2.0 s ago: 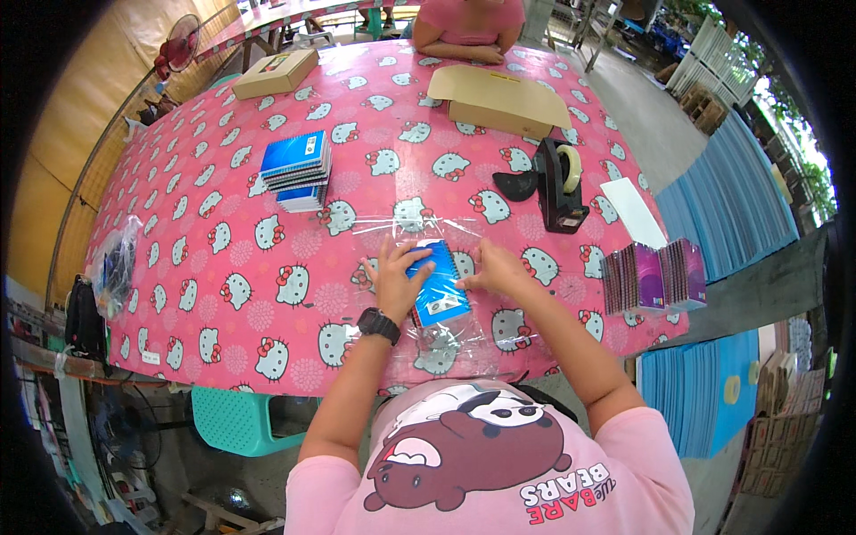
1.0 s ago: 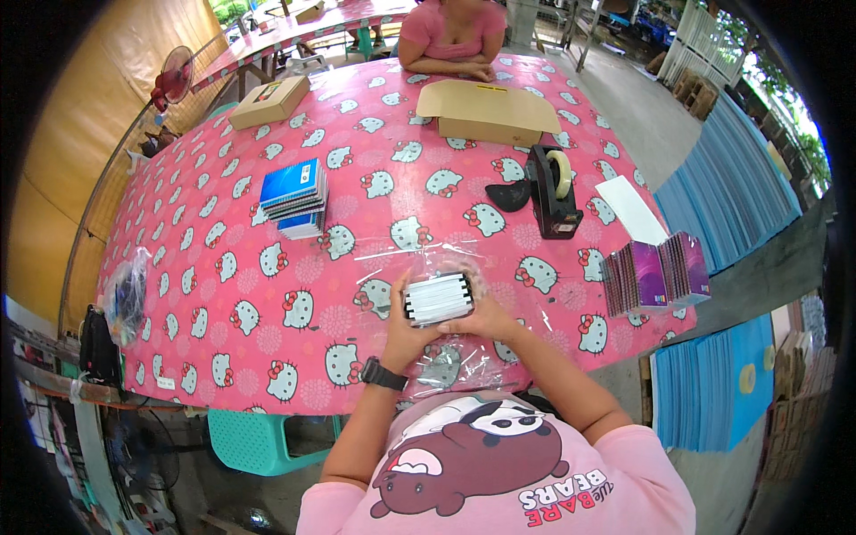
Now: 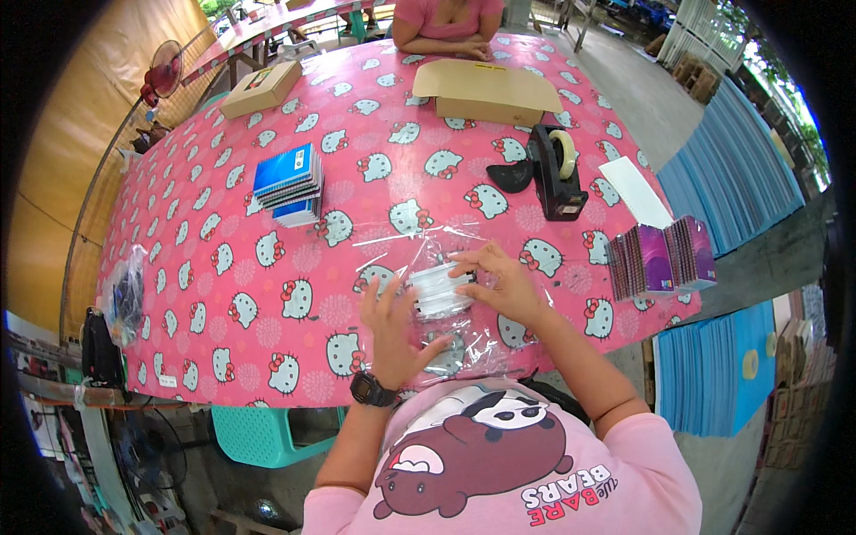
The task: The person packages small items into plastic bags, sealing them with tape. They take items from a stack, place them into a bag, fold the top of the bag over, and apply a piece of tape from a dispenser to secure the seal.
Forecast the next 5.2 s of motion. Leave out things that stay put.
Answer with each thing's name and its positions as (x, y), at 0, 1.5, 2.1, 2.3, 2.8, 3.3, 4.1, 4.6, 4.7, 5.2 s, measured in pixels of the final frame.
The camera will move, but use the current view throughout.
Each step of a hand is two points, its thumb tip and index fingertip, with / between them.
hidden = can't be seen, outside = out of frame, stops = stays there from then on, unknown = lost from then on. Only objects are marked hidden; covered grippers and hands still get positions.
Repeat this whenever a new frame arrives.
piece of clear tape: hidden hidden (575, 183) (567, 214) (451, 257) hidden hidden hidden hidden hidden
left hand: (442, 326)/(415, 289) (434, 340)/(448, 293) (432, 339)/(443, 294) (433, 337)/(445, 292) (430, 342)/(446, 293) (450, 317)/(452, 291) (448, 323)/(447, 294) (434, 314)/(436, 297) (433, 310)/(433, 294) (430, 294)/(401, 250)
right hand: (463, 290)/(457, 250) (475, 245)/(472, 223) (575, 185)/(586, 177) (567, 211)/(566, 211) (453, 274)/(462, 241) (455, 291)/(458, 263) (461, 315)/(449, 270) (450, 314)/(449, 289) (449, 314)/(448, 288) (440, 301)/(447, 259)

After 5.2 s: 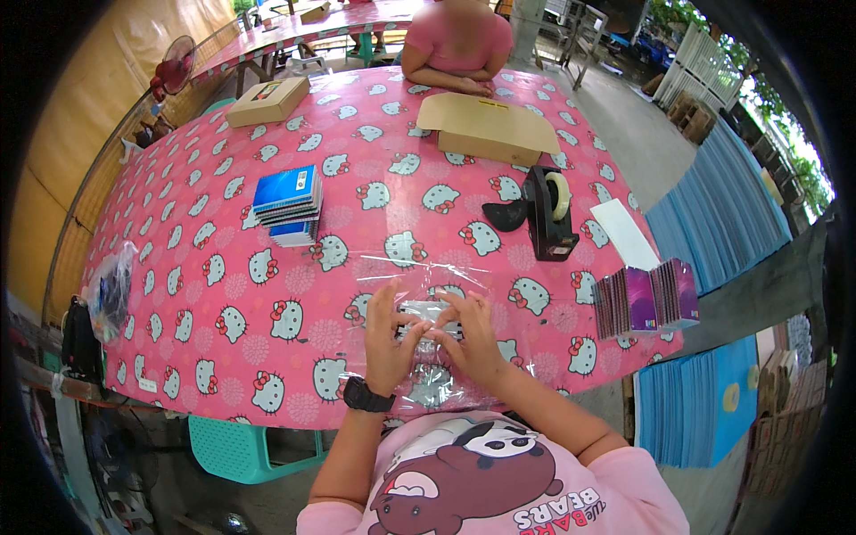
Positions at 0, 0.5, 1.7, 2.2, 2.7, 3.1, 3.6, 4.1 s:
bundle of small spiral notebooks: (427, 329) (428, 328) (420, 332) (425, 330) (426, 325) (428, 326) (440, 306) (440, 325)
clear plastic wrapping sheet: (427, 326) (428, 325) (423, 330) (428, 327) (428, 322) (431, 323) (446, 303) (441, 321)
piece of clear tape: hidden hidden hidden (565, 228) (432, 275) (417, 287) hidden hidden
left hand: (423, 326)/(398, 282) (426, 337)/(420, 317) (442, 364)/(427, 317) (445, 361)/(433, 316) (448, 363)/(437, 314) (450, 364)/(429, 309) (446, 334)/(447, 266) (445, 351)/(411, 276)
right hand: (432, 334)/(442, 294) (431, 330)/(440, 290) (511, 250)/(514, 237) (565, 235)/(576, 226) (438, 285)/(426, 265) (417, 310)/(412, 286) (493, 308)/(496, 288) (455, 350)/(447, 299)

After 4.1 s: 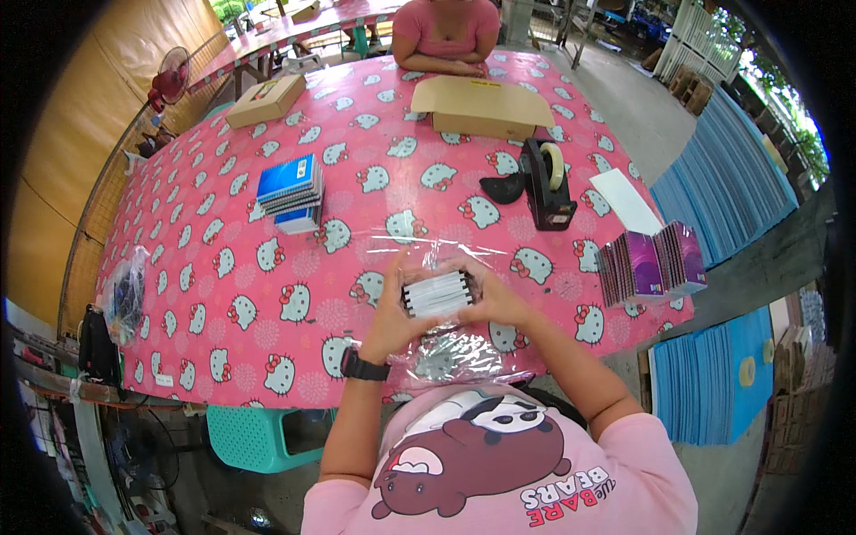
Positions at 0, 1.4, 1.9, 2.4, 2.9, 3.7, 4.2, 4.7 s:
left hand: (444, 321)/(406, 249) (415, 247)/(404, 212) (377, 301)/(382, 293) (403, 341)/(414, 295) (423, 333)/(446, 289) (395, 330)/(414, 297) (409, 325)/(446, 292) (411, 327)/(445, 292)
right hand: (453, 319)/(443, 270) (484, 223)/(487, 201) (453, 302)/(443, 264) (448, 308)/(437, 252) (467, 308)/(458, 260) (446, 304)/(432, 262) (449, 292)/(441, 221) (557, 188)/(571, 181)

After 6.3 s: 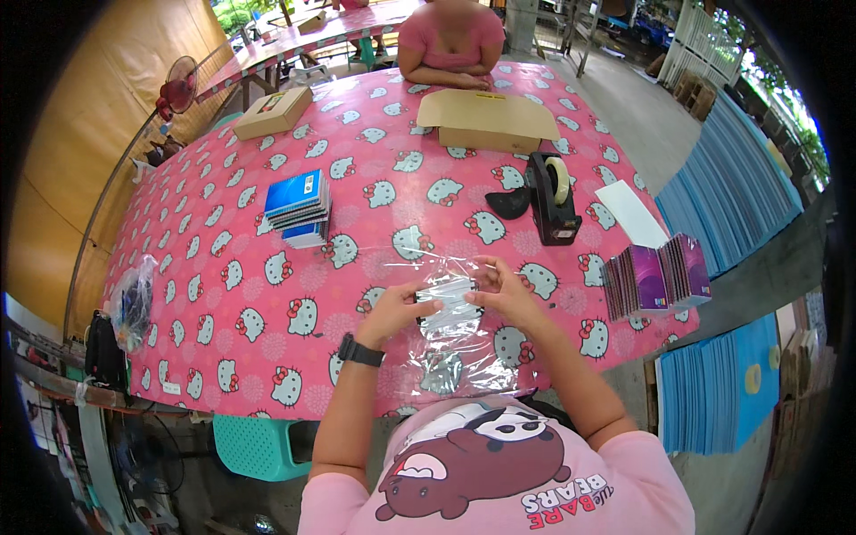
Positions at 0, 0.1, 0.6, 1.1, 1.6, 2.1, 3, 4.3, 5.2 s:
piece of clear tape: hidden hidden hidden hidden hidden hidden hidden (570, 207) (439, 268)
left hand: (433, 295)/(427, 277) (441, 302)/(441, 281) (438, 297)/(434, 278) (441, 294)/(442, 282) (434, 317)/(435, 275) (443, 322)/(445, 312) (439, 299)/(381, 262) (466, 347)/(457, 298) (466, 344)/(459, 287)
right hand: (470, 289)/(479, 254) (464, 297)/(469, 261) (451, 263)/(446, 234) (450, 234)/(443, 213) (450, 300)/(447, 266) (459, 328)/(458, 304) (452, 307)/(453, 270) (564, 209)/(577, 200) (446, 289)/(427, 260)

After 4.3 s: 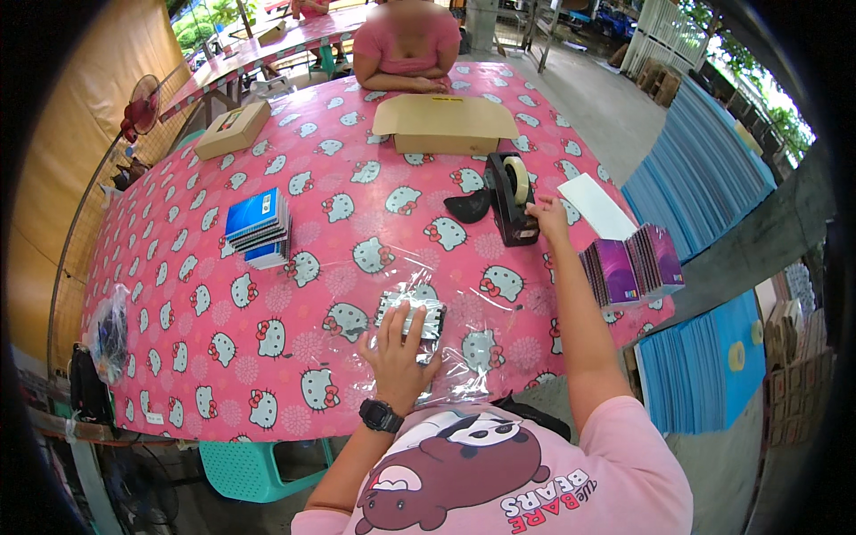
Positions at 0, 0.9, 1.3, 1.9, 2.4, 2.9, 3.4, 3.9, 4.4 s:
bundle of small spiral notebooks: (412, 324) (414, 318) (414, 320) (454, 311) (622, 259) stops
clear plastic wrapping sheet: (415, 321) (416, 316) (417, 318) (453, 303) (622, 259) stops
clear plastic wrapping sheet: (452, 348) (452, 348) (452, 348) (452, 348) (433, 335) (412, 334) (400, 336) (387, 337) (393, 335)
piece of clear tape: (530, 206) (398, 281) (407, 287) hidden hidden hidden hidden hidden hidden
left hand: (432, 358)/(418, 311) (432, 355)/(418, 300) (426, 354)/(427, 301) (458, 321)/(423, 260) (420, 379)/(421, 345) (429, 364)/(425, 328) (342, 331)/(322, 316) (351, 357)/(346, 370) (244, 260)/(246, 270)
right hand: (524, 209)/(537, 198) (407, 302)/(386, 274) (407, 305)/(392, 287) (458, 343)/(477, 279) (624, 260)/(646, 241) (522, 283)/(534, 253) (474, 299)/(474, 284) (414, 322)/(406, 293) (417, 312)/(413, 280)

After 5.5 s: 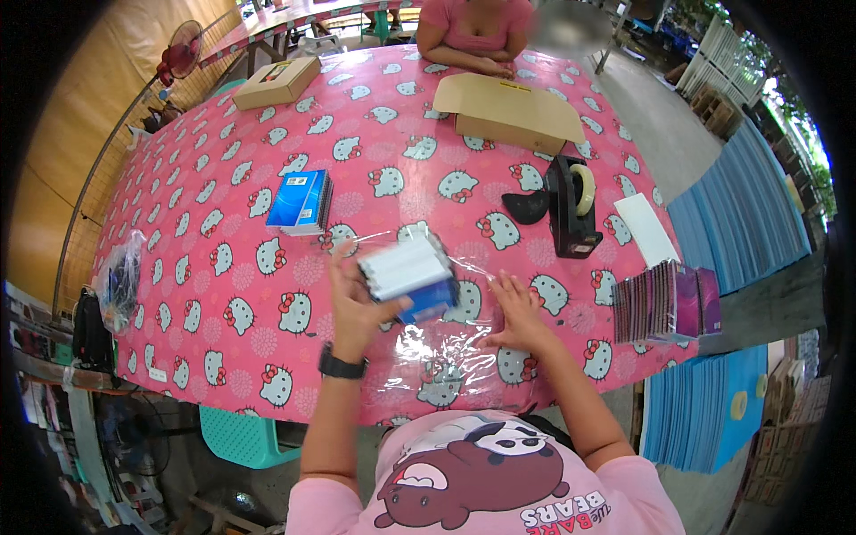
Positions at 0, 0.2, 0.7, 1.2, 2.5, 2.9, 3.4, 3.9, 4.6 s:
clear plastic wrapping sheet: (444, 334) (444, 334) (444, 334) (463, 329) (455, 341) (442, 341) (444, 340) (443, 349) (405, 346)
bundle of blue spiral notebooks: (408, 277) (449, 314) (442, 305) (440, 277) (441, 279) (428, 281) (437, 282) (426, 281) (425, 285)
left hand: (409, 300)/(354, 239) (446, 343)/(407, 277) (448, 334)/(419, 293) (439, 280)/(435, 281) (439, 290)/(412, 269) (400, 285)/(399, 271) (408, 287)/(408, 273) (404, 293)/(396, 282) (372, 311)/(361, 293)
right hand: (485, 342)/(492, 280) (463, 347)/(466, 280) (445, 335)/(447, 283) (508, 274)/(514, 268) (469, 289)/(473, 272) (437, 301)/(460, 273) (440, 299)/(452, 272) (437, 301)/(437, 262) (432, 297)/(420, 260)

